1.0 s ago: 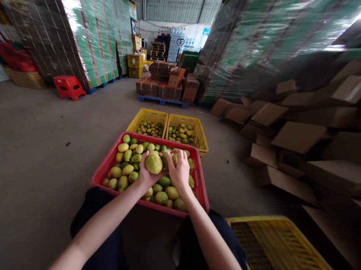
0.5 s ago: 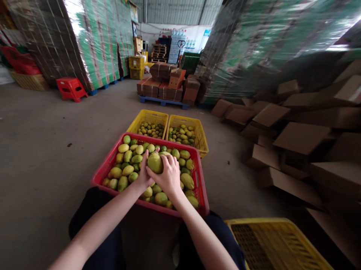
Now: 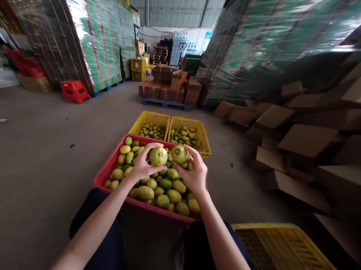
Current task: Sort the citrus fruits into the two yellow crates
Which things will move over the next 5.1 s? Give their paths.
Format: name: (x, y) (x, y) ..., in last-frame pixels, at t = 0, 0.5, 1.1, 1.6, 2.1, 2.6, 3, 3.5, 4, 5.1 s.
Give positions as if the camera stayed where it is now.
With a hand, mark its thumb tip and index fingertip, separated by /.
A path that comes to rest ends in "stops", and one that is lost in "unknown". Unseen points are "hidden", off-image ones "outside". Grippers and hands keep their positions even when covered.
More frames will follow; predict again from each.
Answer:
yellow-green ridged citrus: (159, 157) (158, 153) (154, 157) (154, 158) (152, 157) (153, 158) (153, 157) (153, 162) (151, 159) (151, 170)
large greenish citrus: (180, 154) (177, 155) (179, 162) (174, 161) (175, 166) (175, 163) (175, 163) (173, 164) (173, 163) (179, 176)
left hand: (165, 167)/(161, 146) (165, 160)/(158, 147) (152, 148)/(156, 150) (149, 148)/(154, 147) (148, 147)/(157, 150) (149, 147)/(155, 149) (147, 148)/(153, 146) (148, 153)/(153, 153) (146, 148)/(152, 150) (152, 155)/(153, 161)
right hand: (175, 161)/(184, 147) (170, 162)/(181, 148) (179, 153)/(178, 153) (179, 151)/(174, 152) (179, 151)/(176, 155) (180, 151)/(176, 154) (179, 151)/(176, 155) (179, 155)/(173, 156) (176, 154)/(174, 155) (179, 165)/(175, 170)

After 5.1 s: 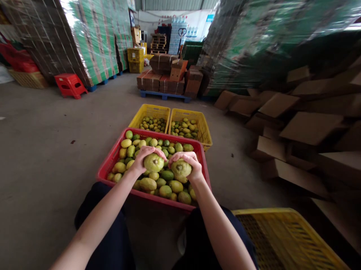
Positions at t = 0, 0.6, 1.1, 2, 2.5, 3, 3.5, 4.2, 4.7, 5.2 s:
yellow-green ridged citrus: (153, 162) (150, 150) (141, 147) (135, 149) (156, 171) hidden hidden hidden hidden hidden
large greenish citrus: (181, 167) (180, 153) hidden hidden hidden hidden hidden hidden hidden hidden
large bumpy yellow citrus: (148, 184) (148, 184) (148, 184) (148, 184) (148, 184) (148, 184) (149, 185) (186, 163) (188, 160) (185, 152)
small smooth yellow citrus: hidden hidden (158, 159) (158, 159) (158, 159) (158, 159) (158, 159) (158, 159) (158, 166) (162, 149)
left hand: (153, 148)/(155, 154) (145, 143)/(153, 141) (136, 141)/(141, 137) (130, 142)/(132, 139) (157, 155)/(158, 158) unknown
right hand: (181, 156)/(177, 161) (185, 149)/(180, 144) unknown

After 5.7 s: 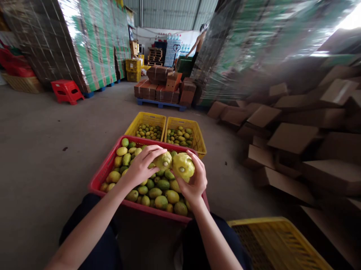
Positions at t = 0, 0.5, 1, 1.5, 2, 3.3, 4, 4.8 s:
large bumpy yellow citrus: (183, 167) (181, 166) (178, 162) (174, 165) (172, 171) (170, 168) (173, 168) (173, 171)
small smooth yellow citrus: (163, 160) (162, 160) (160, 158) (158, 159) (157, 163) (152, 162) stops
left hand: (158, 161)/(167, 151) (158, 162)/(166, 152) (162, 165)/(163, 149) (163, 162)/(160, 150) (160, 155)/(162, 161) (151, 150)/(154, 154) (147, 149)/(152, 153) (151, 150)/(153, 153)
right hand: (174, 172)/(189, 157) (174, 169)/(188, 157) (170, 168)/(182, 152) (169, 164)/(176, 154) (173, 161)/(165, 168) (171, 159)/(169, 160) (177, 156)/(174, 159) (178, 160)/(173, 162)

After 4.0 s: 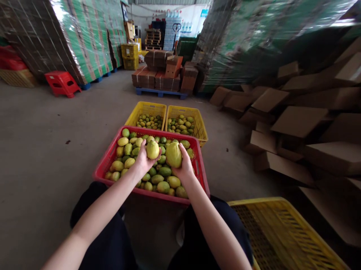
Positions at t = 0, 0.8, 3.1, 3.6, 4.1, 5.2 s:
large bumpy yellow citrus: (174, 154) (174, 158) (170, 149) (168, 148) hidden (173, 151)
left hand: (147, 138)/(152, 141) (152, 138)/(153, 142) (155, 144)/(157, 145) (154, 143)/(157, 143) (152, 141)/(154, 144) (151, 137)/(151, 139)

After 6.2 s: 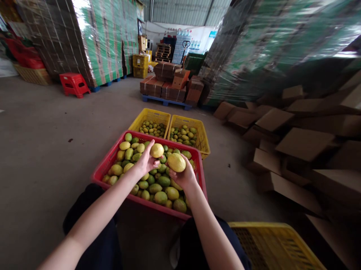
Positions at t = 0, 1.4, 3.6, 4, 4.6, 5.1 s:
large bumpy yellow citrus: (176, 163) (181, 153) hidden hidden hidden hidden
small smooth yellow citrus: (157, 151) (164, 149) hidden hidden hidden hidden
pale yellow blemished citrus: (134, 189) (134, 189) (134, 189) (113, 182) (127, 167) (99, 141)
golden yellow citrus: hidden hidden (154, 163) (154, 163) (148, 164) (143, 164)
left hand: (155, 141)/(161, 151) (160, 148)/(161, 140) (127, 178)/(126, 173) (127, 176)/(127, 171) (139, 177)/(140, 161) (120, 140)/(124, 140)
right hand: (179, 153)/(172, 158) (186, 153)/(184, 147) (172, 168)/(173, 169) (155, 168)/(156, 162) (134, 167)/(137, 169) (144, 166)/(145, 162)

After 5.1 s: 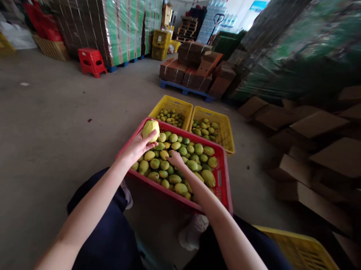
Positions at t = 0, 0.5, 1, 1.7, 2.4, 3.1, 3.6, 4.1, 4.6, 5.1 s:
pale yellow blemished citrus: (151, 131) (167, 124) (233, 162) (235, 161) (215, 162) (237, 162) (224, 151) (197, 156) (201, 159) (204, 153)
golden yellow citrus: (165, 155) (172, 149) (235, 161) (230, 162) (214, 167) (227, 161) (224, 163) (212, 166) (213, 167) (220, 158)
left hand: (157, 130)/(157, 129) (156, 121)/(169, 125) (214, 170)/(209, 147) (211, 172)/(207, 146) (199, 144)/(201, 160) (210, 167)/(206, 145) (191, 133)/(195, 133) (178, 140)/(186, 142) (182, 139)/(187, 143) (181, 137)/(190, 133)
right hand: (166, 157)/(167, 153) (174, 144)/(174, 148) (229, 163)/(239, 153) (219, 167)/(235, 154) (217, 158)/(209, 162) (216, 166)/(235, 156) (235, 155)/(224, 155) (220, 153)/(212, 157) (219, 155)/(214, 157) (229, 153)/(221, 144)

